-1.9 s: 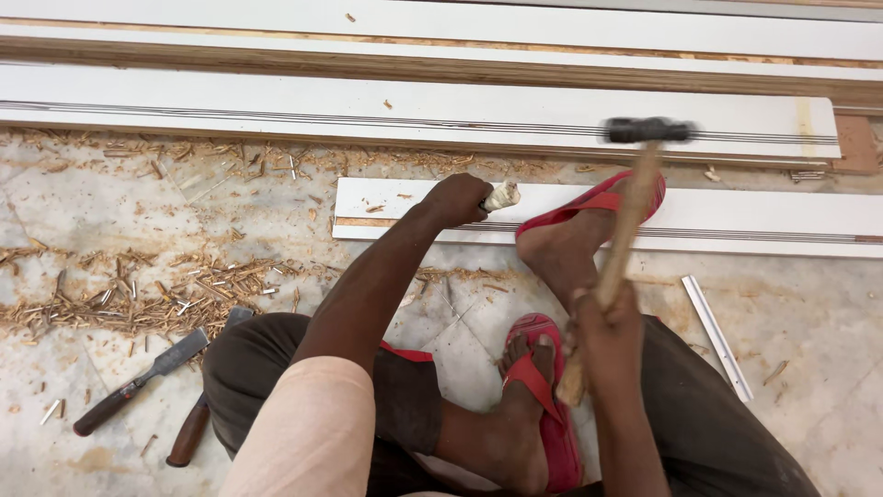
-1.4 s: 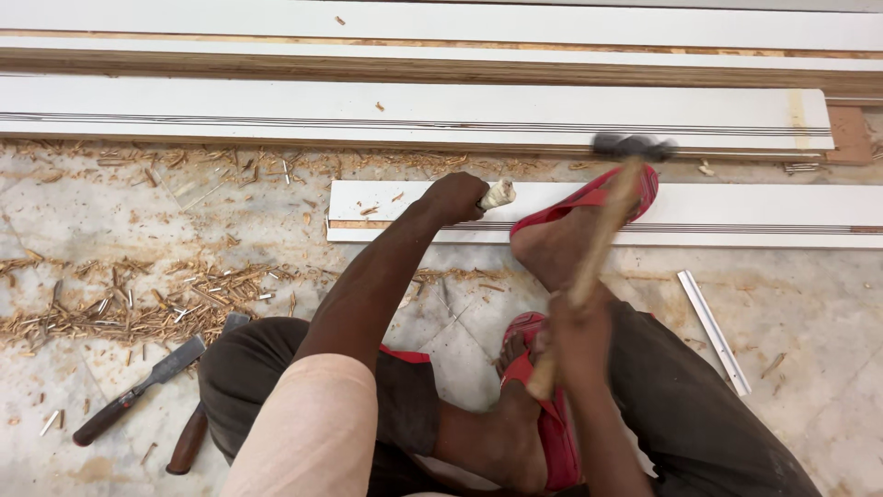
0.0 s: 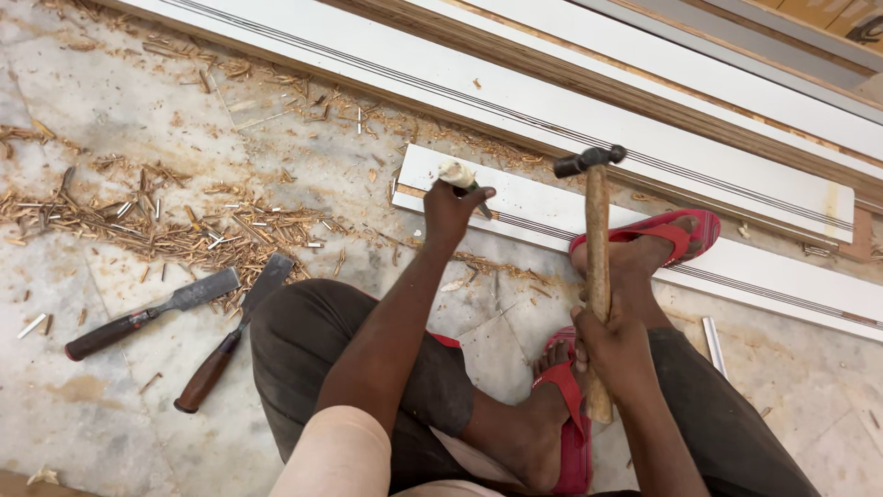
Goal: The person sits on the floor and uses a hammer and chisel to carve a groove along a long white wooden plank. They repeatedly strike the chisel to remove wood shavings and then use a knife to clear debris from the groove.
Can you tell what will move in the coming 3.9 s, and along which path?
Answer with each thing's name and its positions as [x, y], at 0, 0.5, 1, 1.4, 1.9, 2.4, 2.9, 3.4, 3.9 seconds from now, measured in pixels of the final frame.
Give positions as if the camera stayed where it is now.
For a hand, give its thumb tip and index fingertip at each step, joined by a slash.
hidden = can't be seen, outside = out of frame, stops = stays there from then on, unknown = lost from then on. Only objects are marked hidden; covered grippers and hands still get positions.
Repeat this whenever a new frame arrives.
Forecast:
ball-peen hammer with wooden handle: [597, 262] [559, 238] [519, 213] [510, 193] [507, 176] [477, 175] [471, 186] [473, 184] [503, 176]
left hand: [492, 194]/[473, 193] [483, 197]/[467, 193] [475, 198]/[469, 194] [476, 199]/[469, 196] [473, 204]/[468, 198] [461, 208]/[460, 196] [465, 207]/[458, 195] stops
right hand: [573, 312]/[578, 306] [555, 292]/[565, 292] [546, 271]/[566, 249] [558, 243]/[582, 219] [552, 222]/[580, 205] [538, 235]/[561, 206] [519, 222]/[539, 207] [513, 214]/[528, 195] [546, 212]/[560, 199]

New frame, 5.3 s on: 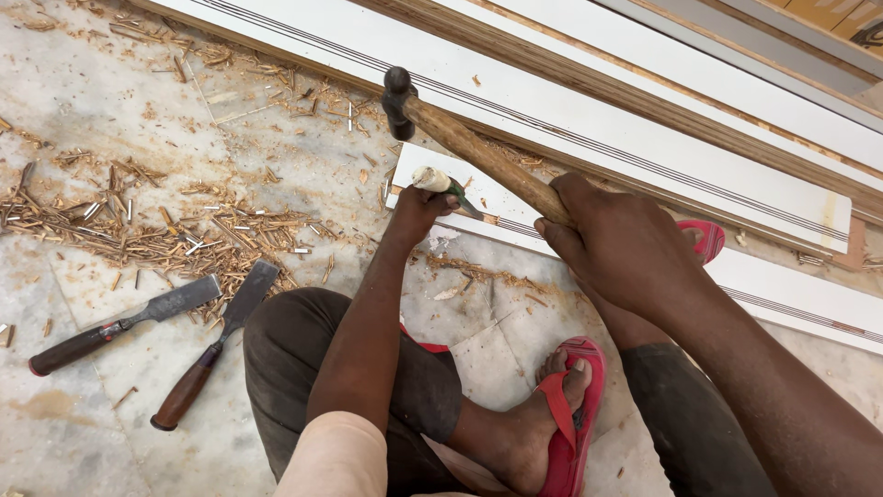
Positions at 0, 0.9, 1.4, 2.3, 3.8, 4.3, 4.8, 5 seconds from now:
ball-peen hammer with wooden handle: [499, 168] [427, 163] [462, 169] outside [566, 391] [558, 372] [567, 378] [561, 382]
chisel with white taped handle: [451, 191] [451, 193] [449, 192] [464, 110] [432, 171] [502, 158] [519, 216] [527, 226]
left hand: [454, 199]/[456, 189] [454, 194]/[456, 186] [450, 200]/[450, 188] [484, 127]/[483, 95] [443, 184]/[429, 175] [513, 178]/[508, 155] [533, 232]/[530, 206] [533, 238]/[534, 205]
right hand: [540, 230]/[568, 214] [505, 217]/[521, 193] [524, 214]/[533, 199] outside [548, 432]/[540, 429] [555, 388]/[539, 379] [566, 364]/[547, 351] [561, 369]/[542, 357]

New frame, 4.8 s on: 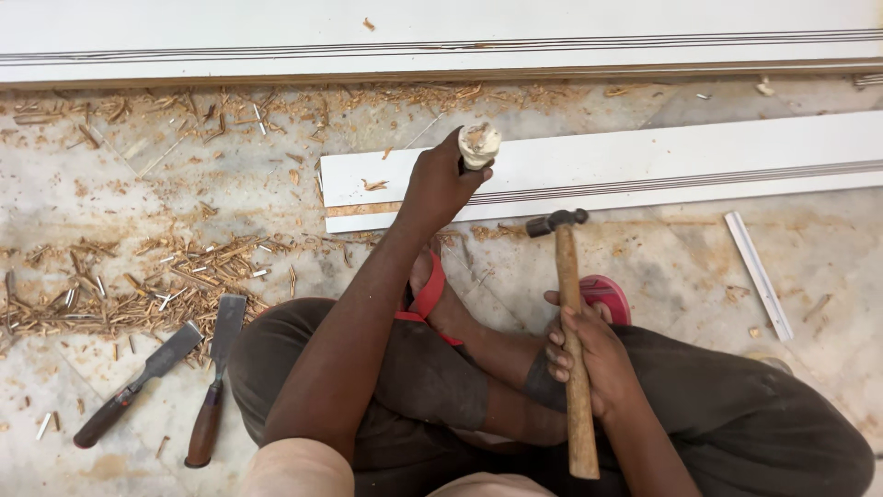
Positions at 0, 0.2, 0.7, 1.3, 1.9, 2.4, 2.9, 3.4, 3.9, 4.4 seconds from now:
ball-peen hammer with wooden handle: [573, 324] [569, 329] [567, 329] [570, 328] [620, 320] [637, 280] [647, 276] [638, 287] [622, 299] [614, 293]
chisel with white taped handle: [470, 160] [484, 168] [511, 172] [511, 169] [517, 165] [511, 168] [511, 169] [506, 170] stops
left hand: [491, 173]/[480, 143] [495, 179]/[486, 140] [520, 187]/[507, 157] [519, 183]/[508, 155] [526, 179]/[519, 153] [521, 180]/[514, 163] [518, 180]/[513, 162] [513, 183]/[507, 164] [509, 184]/[506, 163] [507, 188]/[508, 168]
right hand: [566, 311]/[547, 298] [563, 316]/[545, 304] [562, 318]/[544, 306] [565, 320]/[547, 308] [597, 340]/[589, 315] [593, 347]/[595, 332] [616, 340]/[614, 330] [616, 336]/[613, 327] [607, 331]/[606, 330] [596, 330]/[594, 332]

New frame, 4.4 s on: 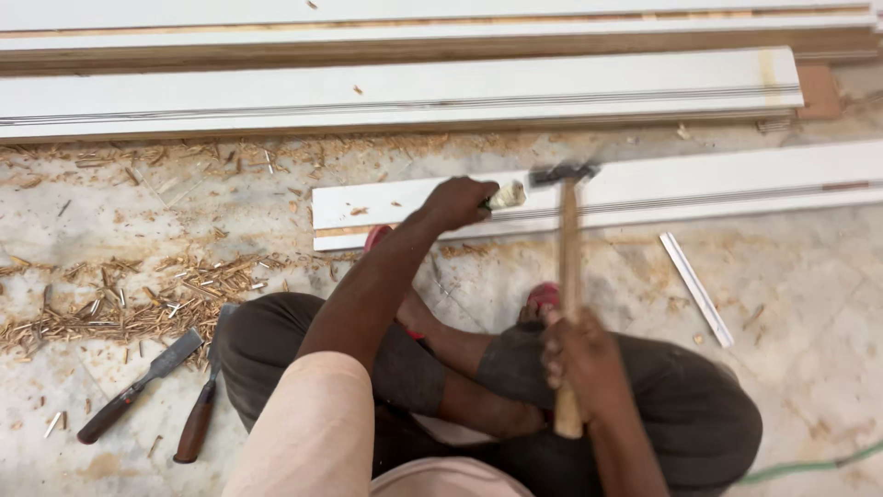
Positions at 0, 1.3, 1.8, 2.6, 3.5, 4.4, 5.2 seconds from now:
ball-peen hammer with wooden handle: [570, 283] [536, 284] [524, 291] [546, 279] [513, 267] [605, 246] [586, 256]
chisel with white taped handle: [488, 204] [475, 204] [440, 208] [445, 184] [447, 198] [477, 198] [472, 195]
left hand: [488, 214]/[488, 199] [474, 211]/[477, 198] [439, 206]/[442, 196] [458, 194]/[455, 181] [464, 204]/[459, 186] [475, 209]/[478, 194] [472, 207]/[476, 191]
right hand: [556, 315]/[556, 319] [522, 307]/[524, 311] [514, 304]/[512, 308] [525, 300]/[528, 309] [511, 300]/[522, 304] [566, 294]/[566, 295] [546, 299]/[548, 300]

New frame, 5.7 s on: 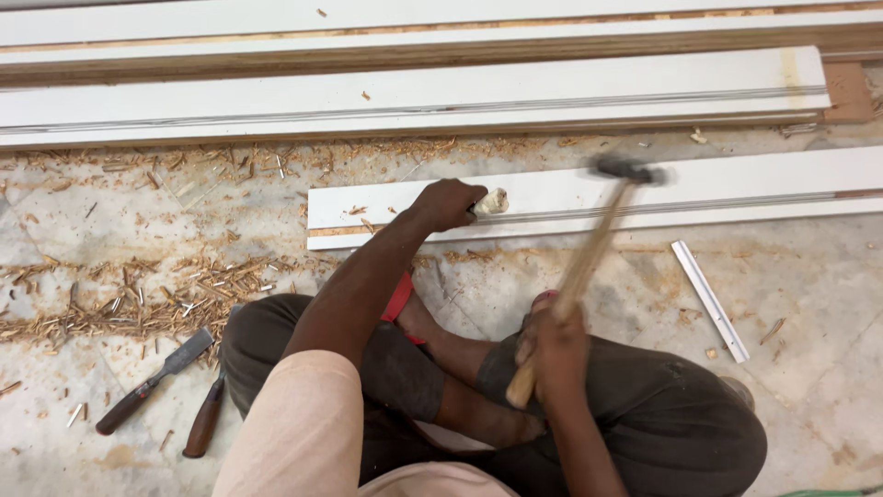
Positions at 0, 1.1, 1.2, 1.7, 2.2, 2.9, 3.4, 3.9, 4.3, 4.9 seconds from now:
ball-peen hammer with wooden handle: [582, 269] [524, 287] [548, 277] [516, 294] [509, 297] [507, 298] [503, 297] [528, 237] [528, 233] [506, 280]
chisel with white taped handle: [473, 208] [451, 209] [450, 209] [401, 192] [433, 194] [425, 198] [425, 200] [428, 208] [429, 202] [450, 205]
left hand: [470, 219]/[472, 204] [449, 218]/[452, 205] [449, 219]/[451, 206] [411, 204]/[407, 184] [448, 203]/[444, 185] [440, 206]/[436, 189] [443, 207]/[436, 191] [444, 211]/[439, 194] [448, 206]/[440, 189] [459, 215]/[454, 200]
right hand: [526, 312]/[529, 312] [505, 318]/[504, 321] [511, 313]/[511, 315] [495, 318]/[498, 322] [494, 314]/[497, 325] [491, 319]/[495, 326] [488, 322]/[493, 329] [502, 314]/[513, 308] [510, 307]/[522, 300] [497, 316]/[504, 321]

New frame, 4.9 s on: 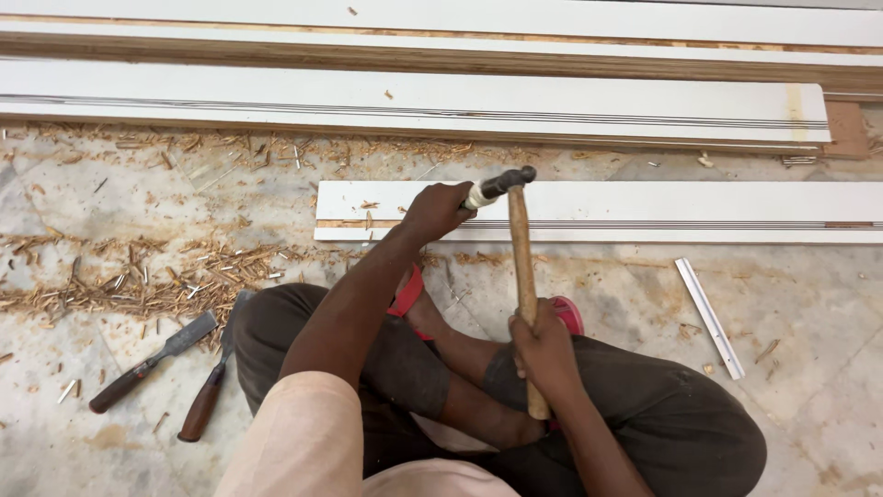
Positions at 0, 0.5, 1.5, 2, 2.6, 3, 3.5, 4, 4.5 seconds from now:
ball-peen hammer with wooden handle: [526, 280] [537, 283] [587, 265] [577, 277] [556, 273] [567, 272] [631, 259] [600, 264] [615, 264]
chisel with white taped handle: [466, 204] [473, 216] [475, 210] [446, 197] [471, 216] [472, 217] [469, 220] stops
left hand: [475, 215]/[471, 200] [475, 224]/[478, 209] [472, 223]/[476, 211] [456, 208]/[451, 193] [486, 228]/[485, 210] [490, 228]/[485, 210] [489, 227]/[482, 215] [490, 234]/[485, 219] [484, 234]/[480, 220]
right hand: [515, 316]/[521, 321] [519, 314]/[524, 316] [538, 305]/[538, 310] [546, 307]/[548, 311] [536, 306]/[536, 304] [547, 322]/[545, 319] [583, 325]/[582, 313] [549, 326]/[550, 318] [569, 328]/[568, 319]

